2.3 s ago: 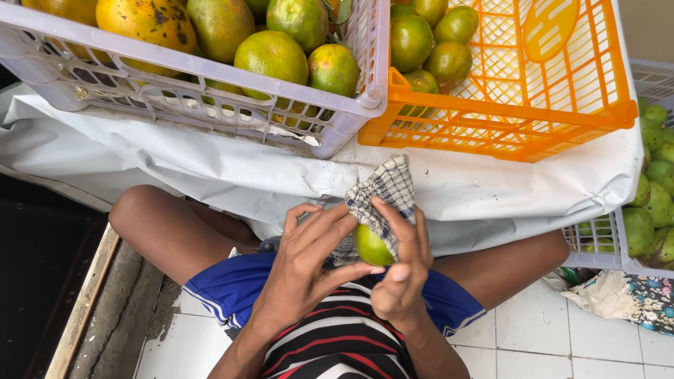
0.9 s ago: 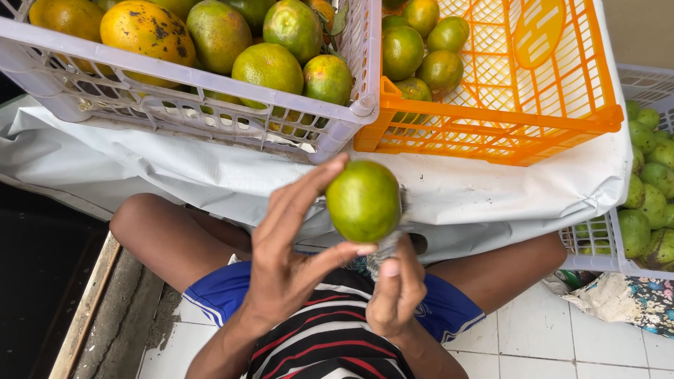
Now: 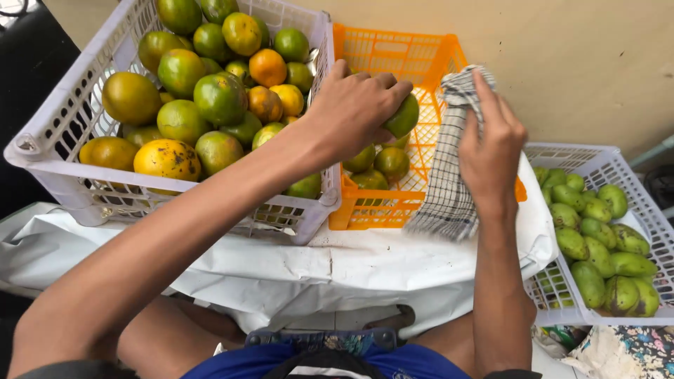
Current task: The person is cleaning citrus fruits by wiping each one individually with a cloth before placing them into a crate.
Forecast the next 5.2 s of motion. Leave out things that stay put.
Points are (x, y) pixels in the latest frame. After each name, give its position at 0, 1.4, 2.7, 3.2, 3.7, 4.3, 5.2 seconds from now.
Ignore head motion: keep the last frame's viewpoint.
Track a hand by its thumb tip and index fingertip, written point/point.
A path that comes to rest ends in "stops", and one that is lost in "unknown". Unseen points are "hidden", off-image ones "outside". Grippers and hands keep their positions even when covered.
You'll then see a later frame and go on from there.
green citrus fruit: (400, 114) (363, 105) stops
orange citrus fruit: (268, 67) (258, 36) (301, 10) outside (337, 104) (340, 261) (331, 253)
checkered cloth: (451, 158) (432, 152) (429, 152) (428, 150) (433, 146) (396, 251) (352, 244)
left hand: (391, 141)/(393, 97) (250, 16)/(272, 9) (308, 18)/(291, 13) outside (368, 154)/(340, 57) (348, 307)/(320, 235) (341, 281)/(317, 226)
right hand: (473, 108)/(479, 69) (434, 112)/(427, 74) (429, 111)/(423, 75) (429, 108)/(425, 72) (460, 117)/(460, 77) (425, 282)/(417, 254) (360, 310)/(370, 249)

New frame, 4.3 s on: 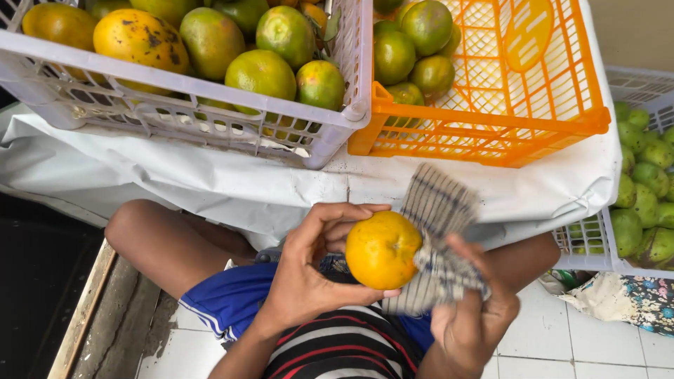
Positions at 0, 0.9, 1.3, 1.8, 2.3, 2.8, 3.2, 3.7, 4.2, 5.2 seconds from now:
orange citrus fruit: (383, 249) (368, 236) (375, 243) (369, 245) (369, 258) (370, 260) (375, 261) hidden hidden (367, 253)
checkered cloth: (437, 240) (392, 229) (402, 223) (388, 228) (387, 222) (375, 220) (388, 226) (371, 239) (364, 246) (394, 240)
left hand: (392, 301)/(365, 219) (378, 268)/(356, 207) (385, 272)/(359, 214) (380, 271)/(358, 213) (385, 277)/(366, 230) (387, 279)/(366, 235) (393, 287)/(369, 232) (373, 275)/(359, 222) (365, 276)/(351, 217) (378, 285)/(370, 224)
right hand: (467, 277)/(460, 246) (399, 302)/(408, 235) (423, 310)/(418, 235) (405, 300)/(409, 232) (382, 308)/(396, 231) (419, 285)/(393, 221) (428, 301)/(404, 234) (376, 325)/(374, 244) (351, 320)/(360, 250) (358, 286)/(398, 255)

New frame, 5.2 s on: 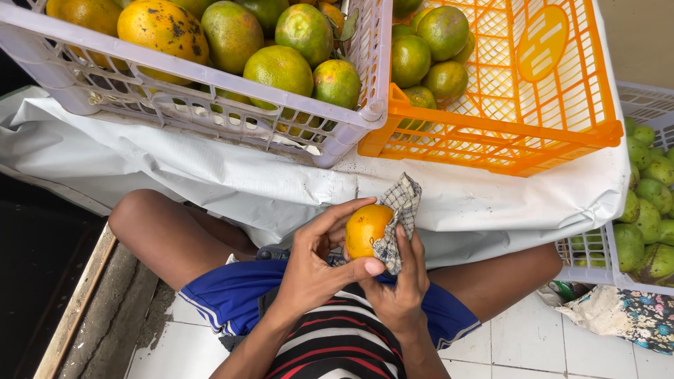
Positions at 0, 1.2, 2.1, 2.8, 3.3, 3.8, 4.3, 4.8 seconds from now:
orange citrus fruit: (371, 232) (378, 262) (352, 209) (358, 217) (362, 223) (355, 214) (361, 222) (373, 236)
checkered cloth: (398, 219) (383, 228) (365, 223) (367, 223) (369, 244) (365, 245) (381, 235) (393, 228)
left hand: (382, 266)/(375, 202) (390, 278)/(362, 215) (369, 251)/(337, 192) (377, 277)/(354, 206) (364, 274)/(351, 204) (364, 257)/(339, 190) (371, 267)/(343, 195) (388, 277)/(361, 202)
right hand: (359, 265)/(402, 234) (393, 303)/(416, 244) (353, 314)/(367, 241) (371, 304)/(360, 228) (376, 312)/(380, 239) (363, 339)/(390, 251) (375, 334)/(402, 253) (388, 321)/(421, 243)

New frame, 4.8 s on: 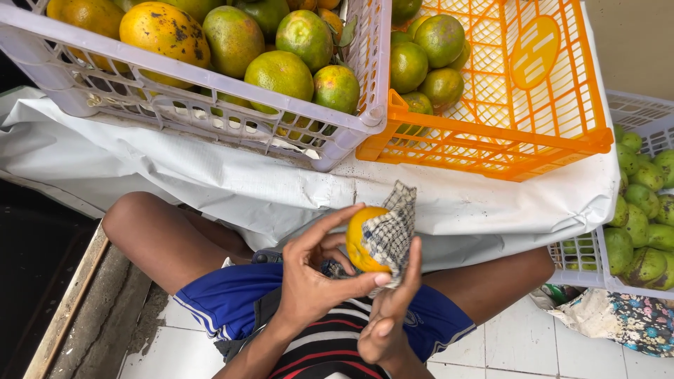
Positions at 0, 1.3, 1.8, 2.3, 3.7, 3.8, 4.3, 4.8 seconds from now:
orange citrus fruit: (372, 238) (369, 254) (363, 226) (362, 220) (372, 263) (370, 257) (369, 251) (361, 231)
checkered cloth: (392, 231) (386, 228) (385, 232) (378, 240) (376, 219) (393, 216) (388, 213) (381, 232)
left hand: (387, 279)/(360, 204) (378, 286)/(368, 215) (369, 272)/(354, 204) (367, 264)/(354, 197) (369, 286)/(374, 231) (368, 288)/(370, 221) (367, 280)/(367, 219) (366, 268)/(356, 201)
right hand: (387, 322)/(418, 245) (392, 302)/(406, 240) (376, 310)/(400, 244) (367, 308)/(397, 241) (411, 285)/(411, 236) (408, 290)/(406, 239) (413, 303)/(400, 232) (376, 323)/(399, 250)

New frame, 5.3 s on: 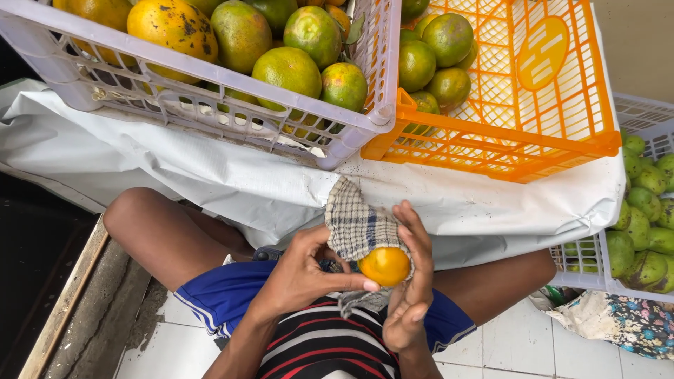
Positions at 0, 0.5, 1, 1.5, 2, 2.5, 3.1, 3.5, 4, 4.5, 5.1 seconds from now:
orange citrus fruit: (384, 263) (381, 272) (364, 250) (354, 223) (368, 235) (368, 263) (360, 250) (361, 253) (379, 266) (382, 267) (393, 260)
checkered cloth: (359, 224) (354, 214) (386, 208) (382, 216) (381, 218) (371, 221) (371, 215) (380, 231) (385, 224) (370, 216) (382, 215)
left hand: (375, 288)/(371, 253) (366, 305)/(363, 258) (370, 282)/(364, 224) (364, 257)/(345, 192) (375, 270)/(361, 208) (373, 296)/(372, 238) (374, 275)/(367, 222) (368, 282)/(368, 221) (376, 300)/(380, 233) (377, 298)/(379, 245) (390, 288)/(387, 241)
right hand: (426, 312)/(399, 232) (408, 320)/(398, 223) (392, 349)/(392, 258) (378, 333)/(382, 260) (389, 303)/(403, 231) (408, 310)/(381, 232) (378, 299)/(365, 219) (380, 309)/(377, 241) (404, 310)/(405, 237) (411, 292)/(402, 235) (434, 278)/(407, 226)

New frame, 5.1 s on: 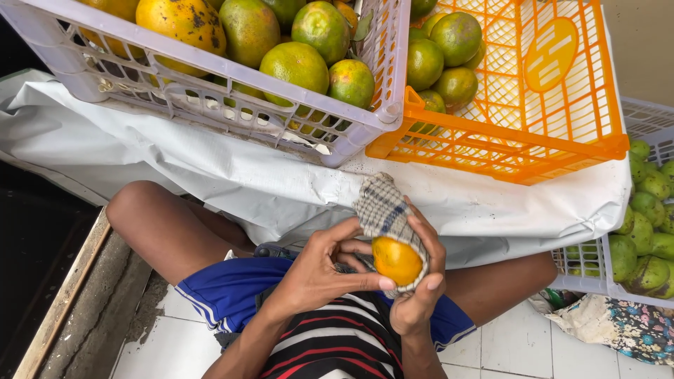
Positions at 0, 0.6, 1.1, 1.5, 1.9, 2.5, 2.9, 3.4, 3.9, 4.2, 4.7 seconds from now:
orange citrus fruit: (397, 259) (380, 242) (386, 240) (368, 232) (350, 220) (361, 222) (367, 222) (359, 202) (365, 216) (380, 226) (396, 259)
checkered cloth: (386, 214) (388, 206) (385, 198) (390, 204) (380, 205) (374, 212) (401, 213) (388, 223) (404, 223) (420, 236) (389, 222)
left hand: (393, 286)/(391, 240) (388, 271)/(361, 227) (394, 273)/(374, 212) (380, 258)/(364, 202) (358, 240)/(351, 194) (365, 252)/(360, 206) (376, 259)/(359, 191) (372, 252)/(358, 190) (376, 252)/(359, 192) (385, 267)/(372, 205) (390, 276)/(384, 218)
right hand: (438, 278)/(412, 224) (417, 285)/(425, 213) (431, 279)/(416, 214) (387, 287)/(394, 222) (357, 286)/(374, 228) (354, 279)/(355, 221) (386, 303)/(408, 247) (385, 314)/(385, 246) (387, 291)/(406, 244) (404, 279)/(424, 245) (427, 271)/(426, 217)

